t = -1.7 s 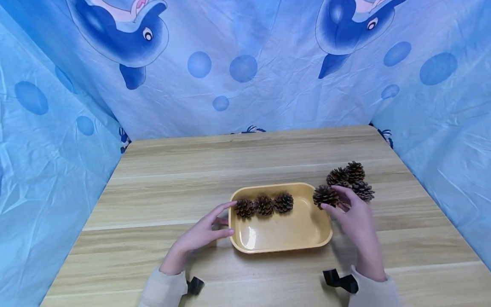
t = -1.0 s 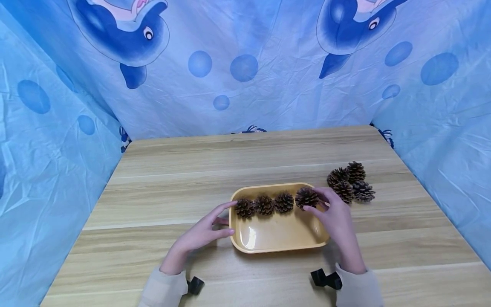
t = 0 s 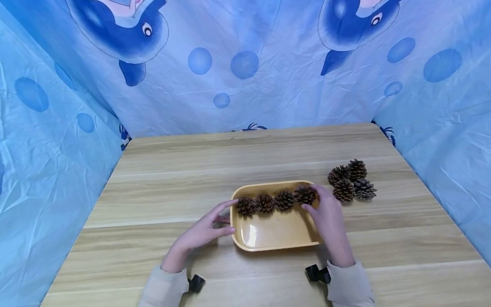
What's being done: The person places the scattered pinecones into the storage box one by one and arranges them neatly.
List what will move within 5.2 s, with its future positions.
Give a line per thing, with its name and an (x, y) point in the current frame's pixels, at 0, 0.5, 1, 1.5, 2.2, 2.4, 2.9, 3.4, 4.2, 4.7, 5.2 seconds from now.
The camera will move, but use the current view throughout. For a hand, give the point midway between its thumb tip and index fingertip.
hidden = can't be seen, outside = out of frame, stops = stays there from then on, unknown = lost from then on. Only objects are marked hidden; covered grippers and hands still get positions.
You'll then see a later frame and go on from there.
right hand: (305, 196) (306, 196) (309, 197) (331, 190) (350, 188) (349, 188) (345, 189) (342, 191) (343, 193) (344, 193) (346, 190)

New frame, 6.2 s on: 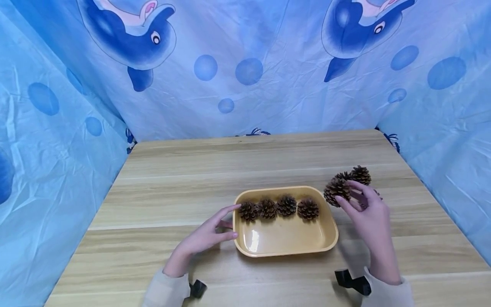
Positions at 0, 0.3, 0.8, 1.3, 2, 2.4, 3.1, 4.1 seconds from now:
large brown pinecone: (337, 192) (327, 196) (310, 204) (290, 213) (270, 223) (260, 229) (252, 234) (249, 237)
right hand: (340, 190) (329, 193) (309, 204) (290, 212) (268, 224) (258, 229) (250, 237) (250, 233)

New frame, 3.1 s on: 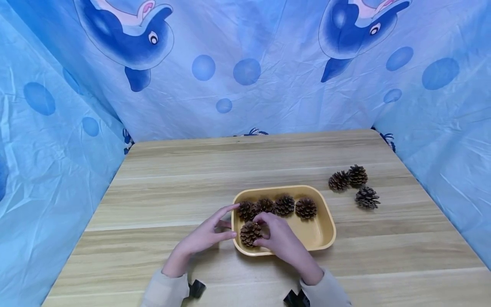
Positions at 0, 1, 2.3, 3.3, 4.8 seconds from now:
right hand: (249, 236) (248, 232) (316, 196) (371, 183) (364, 191)

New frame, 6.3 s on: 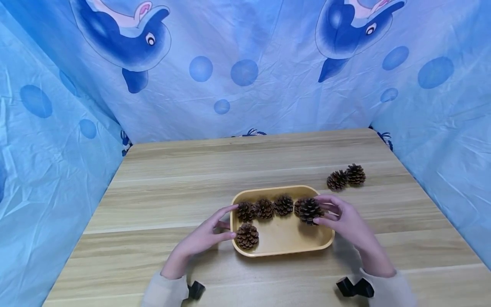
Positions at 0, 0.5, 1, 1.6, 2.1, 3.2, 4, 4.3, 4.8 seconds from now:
dark pinecone: (310, 211) (296, 218) (281, 228) (272, 232) (272, 231) stops
right hand: (312, 210) (297, 219) (281, 227) (271, 233) (270, 234) (274, 225) (344, 183) (347, 181) (342, 180)

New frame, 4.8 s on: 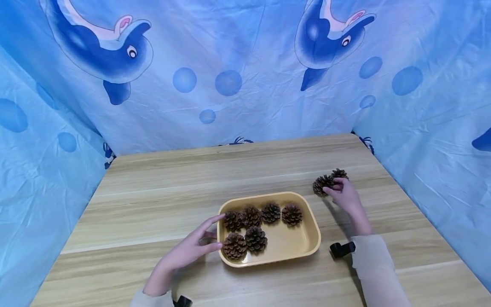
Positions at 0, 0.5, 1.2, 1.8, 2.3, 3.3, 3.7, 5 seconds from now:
brown pinecone: (323, 185) (322, 185) (322, 186) (322, 186) (323, 182) (309, 191) (298, 207) (277, 235)
right hand: (327, 184) (328, 182) (327, 183) (327, 184) (328, 180) (316, 188) (302, 202) (276, 234)

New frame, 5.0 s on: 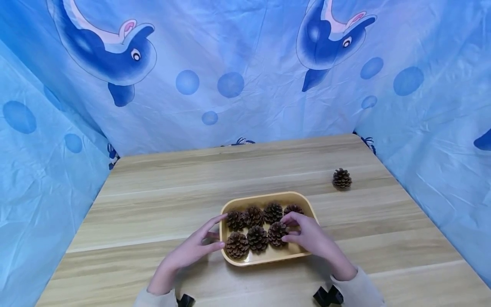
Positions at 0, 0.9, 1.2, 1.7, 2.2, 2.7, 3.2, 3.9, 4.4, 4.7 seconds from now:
right hand: (278, 234) (275, 234) (274, 233) (274, 231) (286, 222) (312, 201) (336, 187) (345, 180) (346, 176) (343, 174)

